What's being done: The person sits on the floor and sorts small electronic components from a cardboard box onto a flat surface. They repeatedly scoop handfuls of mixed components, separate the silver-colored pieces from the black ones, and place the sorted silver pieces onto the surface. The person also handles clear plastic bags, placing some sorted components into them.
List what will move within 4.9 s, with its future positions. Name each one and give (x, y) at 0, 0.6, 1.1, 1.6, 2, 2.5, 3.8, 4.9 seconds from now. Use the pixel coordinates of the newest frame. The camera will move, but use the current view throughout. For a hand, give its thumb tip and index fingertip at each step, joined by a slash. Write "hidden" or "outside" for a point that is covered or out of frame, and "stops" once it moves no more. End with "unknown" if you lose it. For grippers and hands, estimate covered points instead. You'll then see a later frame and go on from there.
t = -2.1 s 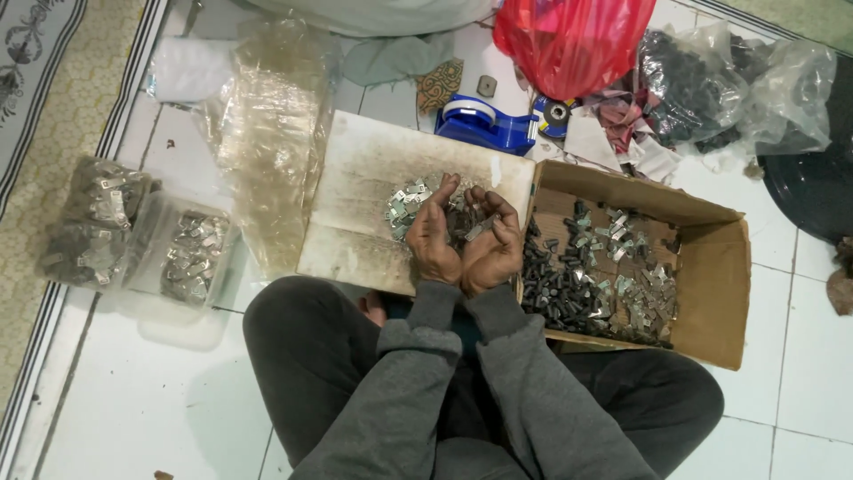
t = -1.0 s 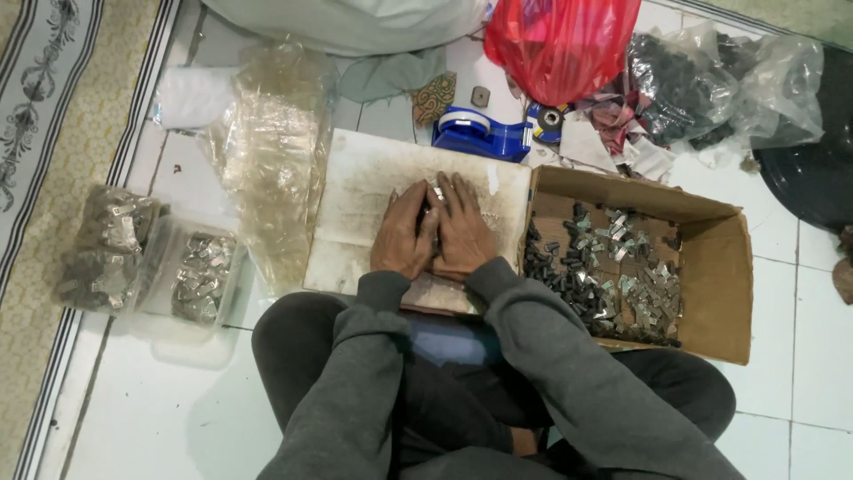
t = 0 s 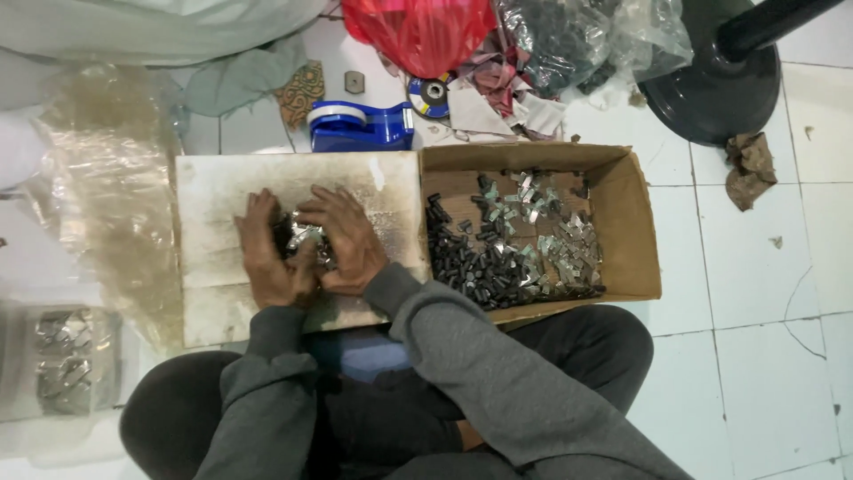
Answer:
handful of silver metal pieces: hidden hidden (541, 278) (536, 278) (553, 268) (549, 273) (556, 261) (574, 251)
left hand: (317, 241)/(274, 199) (514, 274)/(516, 261) (526, 288)/(525, 275) (523, 296)/(523, 272) (523, 295)/(522, 274) (537, 292)/(532, 285) (530, 294)/(526, 275) (566, 252)/(566, 232)
right hand: (309, 253)/(295, 218) (556, 234)/(556, 224) (539, 301)/(529, 267) (545, 307)/(548, 289) (570, 269)/(558, 255) (557, 282)/(548, 275) (582, 258)/(581, 236) (574, 257)/(573, 245)

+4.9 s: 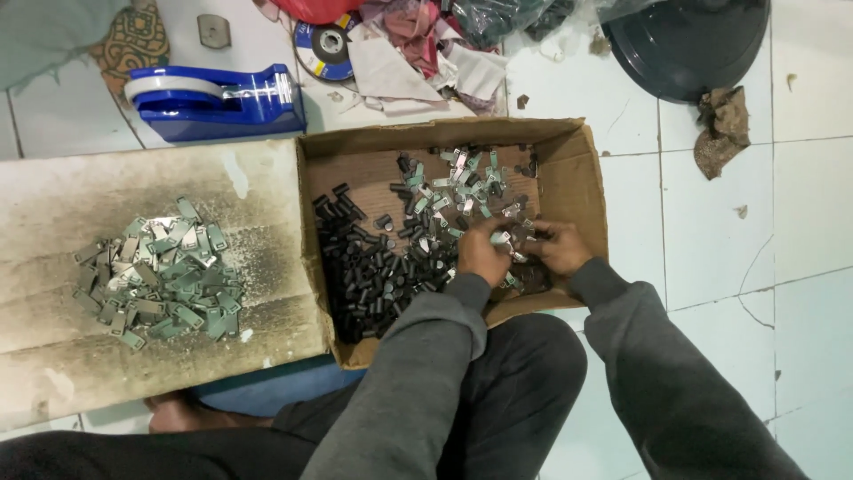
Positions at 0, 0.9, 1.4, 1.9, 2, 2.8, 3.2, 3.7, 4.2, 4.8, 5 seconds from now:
pile of silver metal pieces: (161, 276) (161, 276) (161, 276) (161, 276) (161, 276) (177, 293) (198, 261) (211, 238) (215, 234) (213, 236) (211, 229)
handful of silver metal pieces: (514, 241) (504, 242) (466, 225) (237, 275) (215, 269) hidden hidden hidden hidden hidden hidden
left hand: (504, 244)/(505, 220) (486, 200)/(511, 209) (461, 207)/(455, 209) (176, 263)/(200, 237) (122, 268)/(145, 236) outside/(40, 247) (122, 339)/(7, 309) (241, 323)/(77, 272) (240, 321)/(61, 272) (186, 311)/(37, 269) (184, 293)/(43, 244)
right hand: (515, 247)/(516, 232) (554, 225)/(555, 206) (509, 215)/(488, 204) (233, 240)/(228, 218) (247, 230)/(241, 208) (191, 267)/(131, 252) (285, 285)/(249, 253) (206, 307)/(211, 297) (229, 268)/(230, 247) (211, 367)/(195, 262) (198, 328)/(196, 223)

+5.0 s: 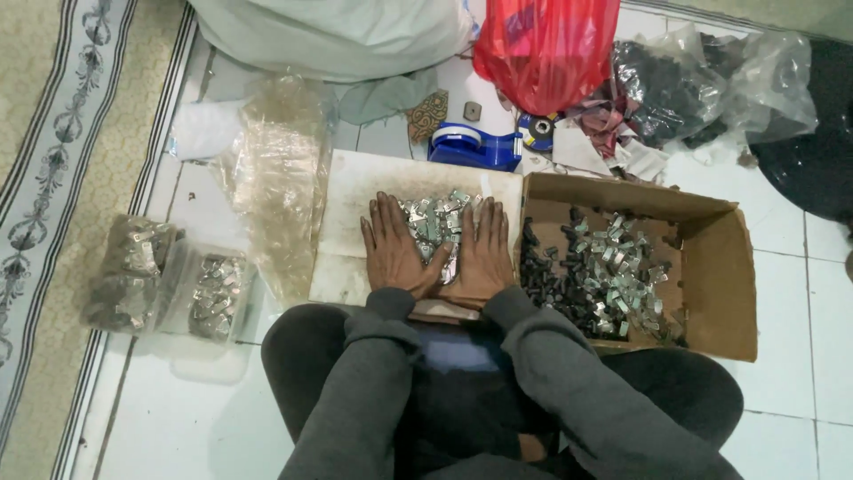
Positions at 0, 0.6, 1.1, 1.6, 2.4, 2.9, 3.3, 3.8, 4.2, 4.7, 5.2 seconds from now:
pile of silver metal pieces: (436, 227) (427, 247) (428, 240) (443, 222) (428, 241) stops
handful of silver metal pieces: hidden hidden hidden hidden (637, 288) (638, 285) (650, 280) (639, 280) (639, 277) (690, 253) (647, 253)
left hand: (451, 245)/(393, 198) (432, 237)/(426, 207) (437, 233)/(429, 206) (483, 226)/(459, 191) (634, 307)/(619, 269) (630, 283)/(622, 265) (640, 268)/(637, 263) (636, 265)/(624, 266) (604, 249)/(610, 257) (630, 225)/(669, 224) (615, 230)/(633, 227)
right hand: (434, 279)/(467, 207) (423, 264)/(422, 221) (435, 251)/(428, 216) (497, 209)/(491, 194) (637, 291)/(642, 299) (645, 282)/(647, 273) (668, 263)/(669, 260) (638, 280)/(634, 266) (658, 274)/(650, 264) (768, 237)/(746, 239) (717, 264)/(692, 238)

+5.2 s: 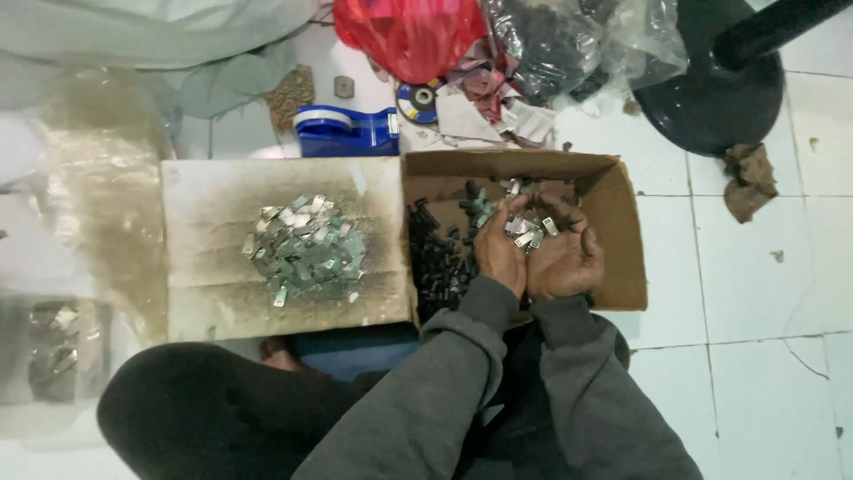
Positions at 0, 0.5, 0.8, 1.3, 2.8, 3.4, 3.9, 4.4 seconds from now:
pile of silver metal pieces: (305, 248) (305, 248) (334, 244) (316, 245) (294, 239) (309, 248) stops
handful of silver metal pieces: (529, 229) (370, 238) hidden hidden hidden hidden hidden hidden
left hand: (499, 207)/(517, 201) (323, 222)/(350, 196) (234, 213)/(274, 194) (306, 246)/(286, 209) (302, 249)/(264, 205) (507, 290)/(508, 274) (500, 294)/(499, 261) (505, 294)/(495, 255)
right hand: (591, 234)/(565, 210) (407, 230)/(393, 227) (339, 285)/(355, 214) (297, 289)/(283, 208) (302, 232)/(294, 230) (542, 278)/(524, 253) (513, 288)/(513, 278) (511, 284)/(505, 263)

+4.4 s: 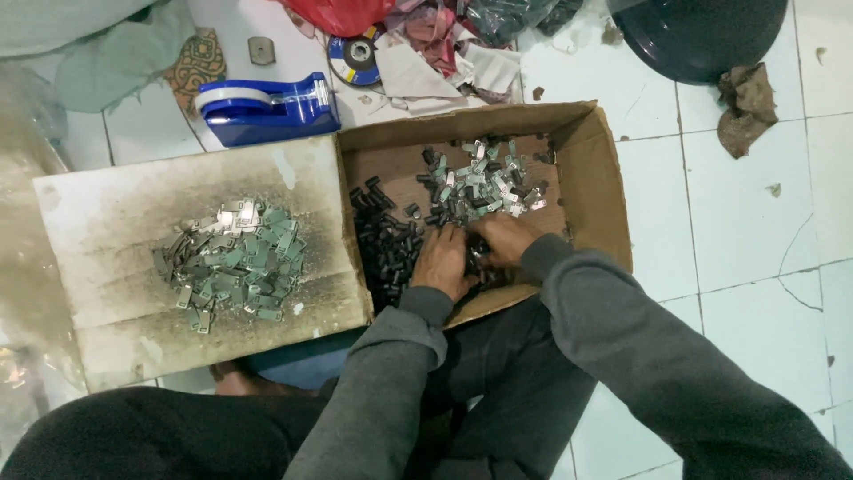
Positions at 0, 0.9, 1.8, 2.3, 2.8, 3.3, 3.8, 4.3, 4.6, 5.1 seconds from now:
handful of silver metal pieces: hidden hidden hidden (495, 209) (482, 197) (490, 190) (501, 202) (498, 189) (417, 212) (250, 246)
left hand: (474, 277)/(460, 235) (477, 251)/(472, 225) (471, 251)/(463, 236) (472, 220)/(466, 186) (475, 199)/(472, 173) (457, 193)/(466, 175) (475, 165)/(489, 172) (491, 189)/(490, 177) (396, 218)/(397, 202) (223, 266)/(216, 239)
right hand: (482, 261)/(475, 239) (508, 249)/(536, 199) (549, 238)/(551, 242) (495, 221)/(523, 182) (485, 184)/(491, 170) (520, 177)/(519, 164) (509, 182)/(491, 172) (512, 175)/(515, 179) (423, 189)/(426, 189) (260, 242)/(254, 220)

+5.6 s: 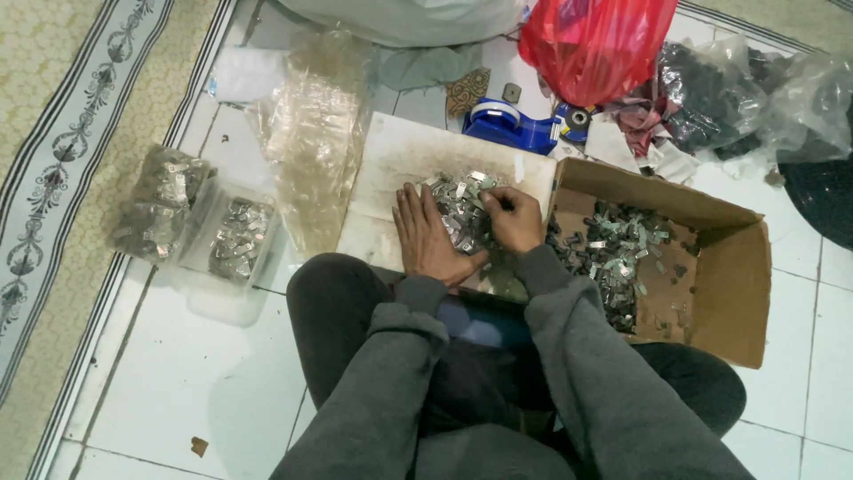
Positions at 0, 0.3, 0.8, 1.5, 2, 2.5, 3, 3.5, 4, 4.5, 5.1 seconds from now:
pile of silver metal pieces: (462, 211) (469, 217) (469, 217) (469, 217) (467, 206) (467, 213) (470, 214) (472, 207) (472, 209) (483, 211) (468, 198)
left hand: (487, 256)/(425, 187) (456, 198)/(429, 172) (440, 183)/(439, 179) (457, 180)/(471, 169) (477, 231)/(459, 179) (465, 217)/(458, 180) (470, 225)/(458, 178) (486, 259)/(465, 181) (488, 256)/(465, 182) (488, 242)/(459, 176) (473, 207)/(464, 177)
right hand: (485, 193)/(485, 188) (578, 209)/(582, 208) (563, 207)/(564, 201) (490, 175)/(494, 169) (471, 240)/(479, 179) (472, 205)/(473, 196) (493, 192)/(487, 190) (476, 222)/(477, 217) (482, 221)/(487, 217) (592, 225)/(610, 209) (471, 228)/(467, 185)

